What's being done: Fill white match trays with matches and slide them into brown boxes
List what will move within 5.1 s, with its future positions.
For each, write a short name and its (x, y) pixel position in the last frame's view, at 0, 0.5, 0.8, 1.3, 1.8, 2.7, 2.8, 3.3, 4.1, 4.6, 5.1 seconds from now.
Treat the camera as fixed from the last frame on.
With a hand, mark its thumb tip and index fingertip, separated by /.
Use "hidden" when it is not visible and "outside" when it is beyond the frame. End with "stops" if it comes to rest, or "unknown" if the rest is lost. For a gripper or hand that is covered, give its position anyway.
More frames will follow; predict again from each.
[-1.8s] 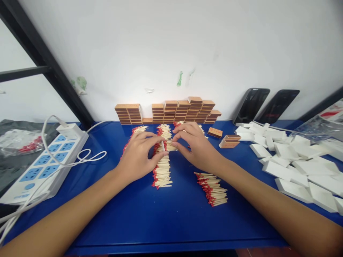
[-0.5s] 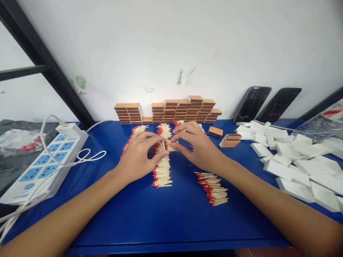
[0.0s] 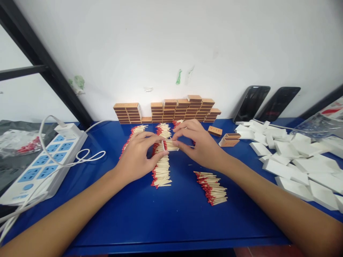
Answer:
small bunch of red-tipped matches: hidden hidden hidden hidden hidden (183, 136) (183, 136) (182, 136) (179, 134) (170, 141) hidden
right hand: (176, 141)/(173, 141) (188, 139)/(190, 140) (185, 132)/(185, 132) (185, 132)/(185, 134) (184, 135)/(186, 136) (184, 135)/(185, 133) (184, 135)/(185, 135) (185, 135)/(184, 135) (181, 133)/(182, 135) (173, 140)/(172, 143) (175, 138)/(174, 137)

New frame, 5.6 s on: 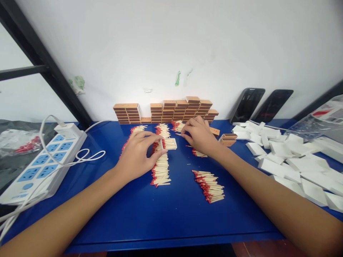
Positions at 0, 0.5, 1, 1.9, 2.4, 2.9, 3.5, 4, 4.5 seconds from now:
small bunch of red-tipped matches: (180, 134) (181, 138) (180, 139) (171, 142) (170, 144) (169, 144) hidden hidden hidden
right hand: (183, 133)/(182, 135) (184, 135)/(186, 138) (183, 136)/(186, 139) (177, 140)/(180, 143) (172, 143)/(174, 145) (173, 142)/(172, 144) (175, 141)/(175, 139) (221, 131)/(224, 134) (223, 135)/(226, 135)

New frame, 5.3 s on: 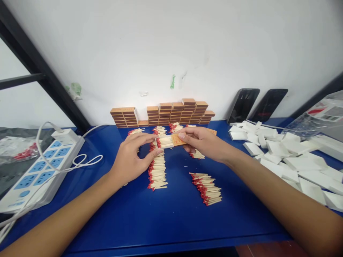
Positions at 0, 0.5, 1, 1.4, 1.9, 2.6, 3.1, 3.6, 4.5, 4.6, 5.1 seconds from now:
white match tray: (165, 142) (161, 150) hidden hidden hidden hidden hidden hidden hidden hidden hidden
brown matchbox sleeve: (180, 139) (169, 148) (168, 145) (202, 120) (210, 130) stops
white match tray: hidden hidden hidden hidden hidden (236, 131) (236, 130) (176, 152) (168, 148) (169, 149) (169, 152)
left hand: (162, 150)/(158, 138) (165, 158)/(163, 142) (165, 156)/(163, 142) (162, 151)/(161, 139) (160, 149)/(160, 140) (158, 148)/(159, 141) (158, 149)/(159, 142) (169, 162)/(170, 144) (163, 155)/(163, 144) (164, 156)/(164, 144) (165, 158)/(165, 146)
right hand: (178, 134)/(175, 142) (171, 139)/(164, 143) (169, 153)/(164, 141) (199, 129)/(204, 123) (216, 138)/(218, 129) (241, 136)/(240, 137) (240, 135)/(242, 129) (183, 159)/(180, 148) (199, 160)/(202, 159) (199, 160)/(204, 160) (201, 156)/(205, 156)

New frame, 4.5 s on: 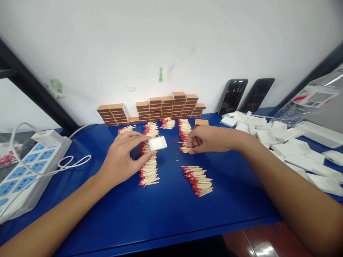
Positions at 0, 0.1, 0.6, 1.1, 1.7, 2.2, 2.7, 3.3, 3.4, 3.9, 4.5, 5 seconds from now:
small bunch of red-tipped matches: (185, 149) (185, 150) (187, 147) (174, 139) (162, 140) (162, 145) (165, 145) (163, 146) (161, 150) hidden hidden hidden
right hand: (190, 154)/(193, 152) (190, 154)/(195, 153) (192, 149)/(196, 149) (177, 140)/(184, 143) (161, 145)/(167, 147) (165, 147)/(165, 149) (170, 146)/(174, 148) (169, 146)/(169, 147) (167, 148)/(167, 149) (192, 144)/(193, 146) (201, 153)/(200, 152) (203, 151)/(204, 152)

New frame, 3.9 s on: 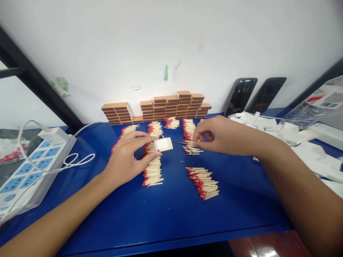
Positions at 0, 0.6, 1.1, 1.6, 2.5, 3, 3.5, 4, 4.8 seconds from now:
white match tray: (163, 144) (164, 146) (164, 146) (164, 145) (163, 146) (164, 147) (164, 147) (164, 147) (167, 152)
small bunch of red-tipped matches: hidden hidden hidden hidden (191, 152) (189, 148) (191, 143) (190, 153) (170, 151)
left hand: (159, 153)/(158, 140) (160, 154)/(159, 141) (160, 153)/(159, 141) (160, 153)/(159, 141) (160, 154)/(160, 142) (160, 154)/(159, 142) (160, 154)/(159, 142) (160, 154)/(159, 142) (164, 160)/(165, 145)
right hand: (198, 145)/(199, 147) (207, 154)/(205, 153) (208, 152)/(210, 153) unknown

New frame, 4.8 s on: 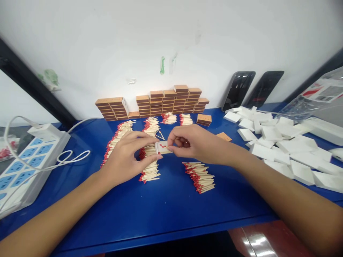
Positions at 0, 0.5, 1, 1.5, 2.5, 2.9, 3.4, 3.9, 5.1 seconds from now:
small bunch of red-tipped matches: hidden hidden (187, 147) (186, 149) (180, 144) (167, 148) (166, 150) hidden hidden
right hand: (172, 150)/(174, 151) (170, 149)/(173, 151) (182, 136)/(184, 140) (193, 150)/(193, 151) (185, 147)/(189, 149) (171, 148)/(173, 150) (166, 148)/(172, 150) (188, 129)/(193, 131) (189, 148)/(193, 149)

